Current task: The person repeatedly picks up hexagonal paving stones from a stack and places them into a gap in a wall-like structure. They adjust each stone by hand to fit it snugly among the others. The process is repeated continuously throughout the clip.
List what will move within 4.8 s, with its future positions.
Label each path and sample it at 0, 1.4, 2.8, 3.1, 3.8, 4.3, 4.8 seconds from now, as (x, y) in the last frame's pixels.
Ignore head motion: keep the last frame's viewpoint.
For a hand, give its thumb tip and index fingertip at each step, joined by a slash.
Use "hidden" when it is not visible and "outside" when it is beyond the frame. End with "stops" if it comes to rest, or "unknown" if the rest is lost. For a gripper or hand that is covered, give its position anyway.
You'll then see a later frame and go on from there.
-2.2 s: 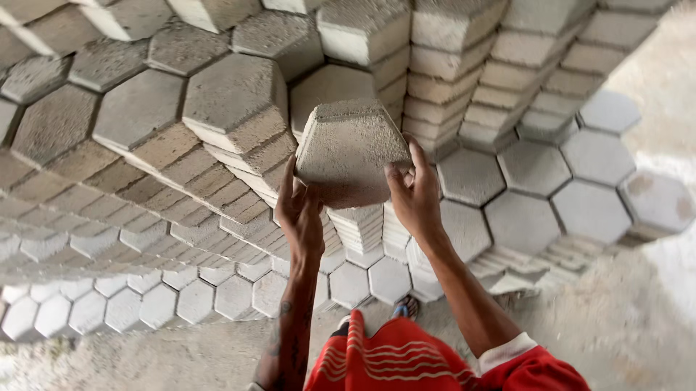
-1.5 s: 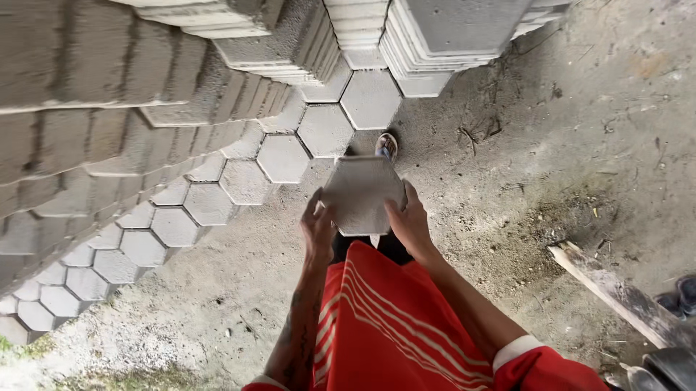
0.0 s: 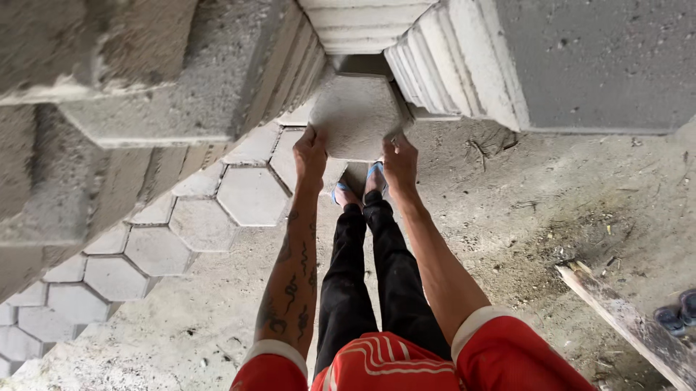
hexagonal concrete paving stone: (357, 117) (357, 99) (357, 91) stops
left hand: (323, 131)/(318, 123) (340, 156)/(346, 122) outside unknown
right hand: (387, 132)/(381, 134) (380, 145)/(366, 123) outside unknown

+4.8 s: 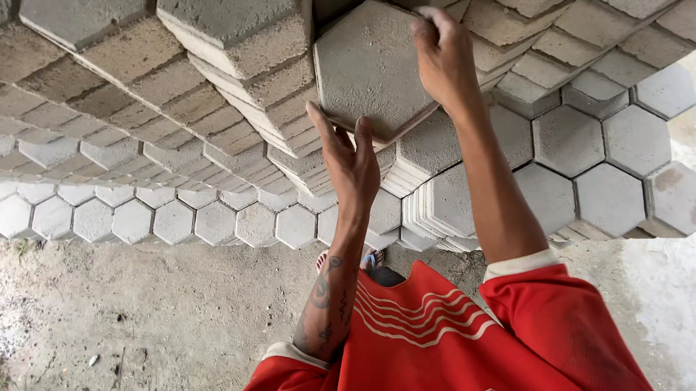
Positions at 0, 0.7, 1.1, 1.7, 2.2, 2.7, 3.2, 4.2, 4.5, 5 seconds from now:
hexagonal concrete paving stone: (375, 71) (386, 80) (400, 103) (404, 202) (369, 258) (380, 219) (379, 219) (384, 209) stops
left hand: (363, 121)/(307, 106) (354, 118)/(315, 82) (354, 150)/(327, 88) (356, 213)/(357, 191) (355, 253)/(351, 239) (372, 214)/(368, 200) (360, 235)/(377, 216) (372, 217)/(383, 204) (362, 220)/(377, 207) (316, 268)/(316, 257)
right hand: (416, 23)/(414, 17) (427, 71)/(440, 75) (436, 124)/(470, 97) (436, 238)/(449, 230) (392, 258)/(398, 264) (396, 222)/(405, 225) (373, 239)/(381, 222) (382, 234)/(386, 210) (385, 235)/(392, 211) (381, 269)/(389, 263)

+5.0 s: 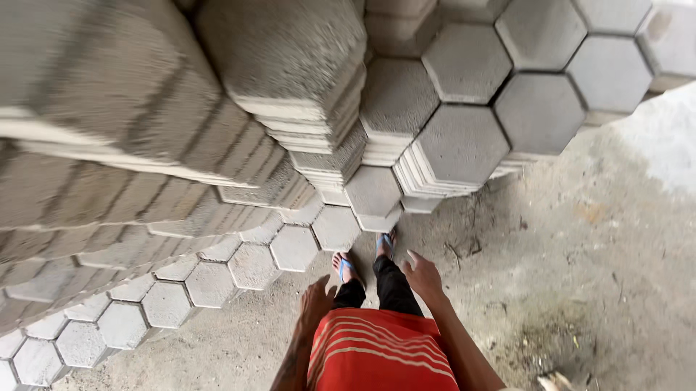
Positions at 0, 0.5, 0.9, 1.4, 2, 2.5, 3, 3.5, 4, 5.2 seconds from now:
rough hexagonal concrete paving stone: (283, 46) (283, 46) (287, 47) (318, 94) (313, 94) (315, 107) (363, 166) (383, 268) (381, 217) (380, 197)
left hand: (336, 288)/(330, 276) (303, 222)/(300, 202) (323, 135)/(257, 122) (283, 157)/(227, 135) (286, 159)/(250, 142) (290, 173)/(287, 155) (322, 213)/(296, 184) (359, 263)/(348, 258) (365, 204)/(355, 202) (369, 218)/(376, 199)
right hand: (405, 260)/(409, 249) (405, 156)/(397, 158) (328, 28)/(331, 21) (340, 163)/(376, 117) (341, 67)/(346, 5) (360, 90)/(358, 35) (417, 179)/(422, 158) (403, 261)/(416, 260) (397, 214)/(410, 216) (386, 222)/(382, 207)

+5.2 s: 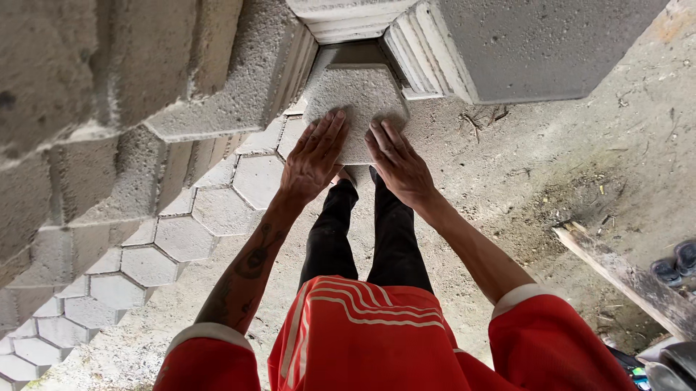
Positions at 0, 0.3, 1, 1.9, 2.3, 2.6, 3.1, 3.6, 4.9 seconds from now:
rough hexagonal concrete paving stone: (356, 112) (357, 94) (355, 91) (351, 86) stops
left hand: (344, 156)/(348, 126) (344, 141)/(349, 106) (346, 150)/(350, 115) (201, 286)/(203, 259) unknown
right hand: (373, 155)/(362, 136) (375, 137)/(364, 116) (377, 145)/(369, 121) (396, 276)/(388, 222) unknown

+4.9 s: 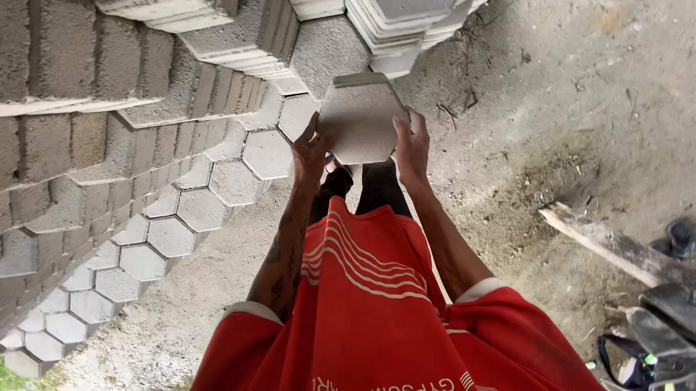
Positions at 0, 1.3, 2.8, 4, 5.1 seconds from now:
hexagonal concrete paving stone: (362, 119) (329, 75) (302, 53) stops
hexagonal concrete paving stone: hidden outside outside outside (381, 119)
left hand: (334, 131)/(316, 111) (324, 121)/(318, 88) (247, 104)/(245, 89) (165, 47)/(185, 51) (334, 144)/(319, 113)
right hand: (397, 115)/(406, 105) (346, 112)/(337, 88) outside outside (446, 135)/(438, 115)

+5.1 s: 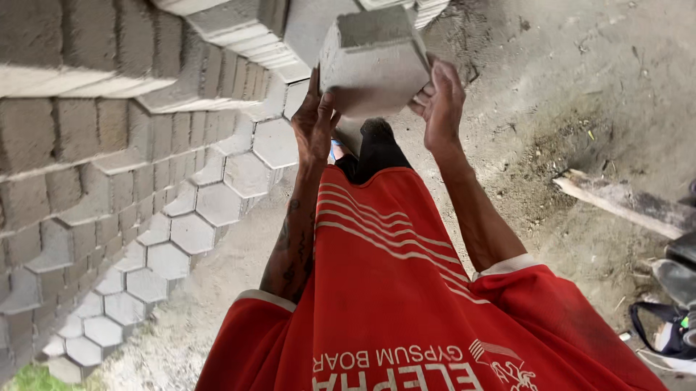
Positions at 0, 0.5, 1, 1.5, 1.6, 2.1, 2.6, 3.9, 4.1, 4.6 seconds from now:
hexagonal concrete paving stone: (373, 65) (341, 80) (319, 47) (318, 44) (316, 42) (305, 11) (302, 22) (287, 27) stops
left hand: (330, 94)/(314, 69) (304, 104)/(297, 83) (296, 75)/(278, 57) (324, 102)/(311, 60) (324, 98)/(310, 59) (309, 70)/(303, 29) (309, 81)/(296, 36) (194, 31)/(200, 34) (201, 35)/(201, 27) (177, 32)/(187, 38)
right hand: (437, 70)/(428, 57) (385, 61)/(387, 58) (344, 43)/(362, 19) (348, 91)/(327, 52) (344, 89)/(326, 50) (338, 68)/(321, 18) (334, 73)/(322, 27) outside outside outside

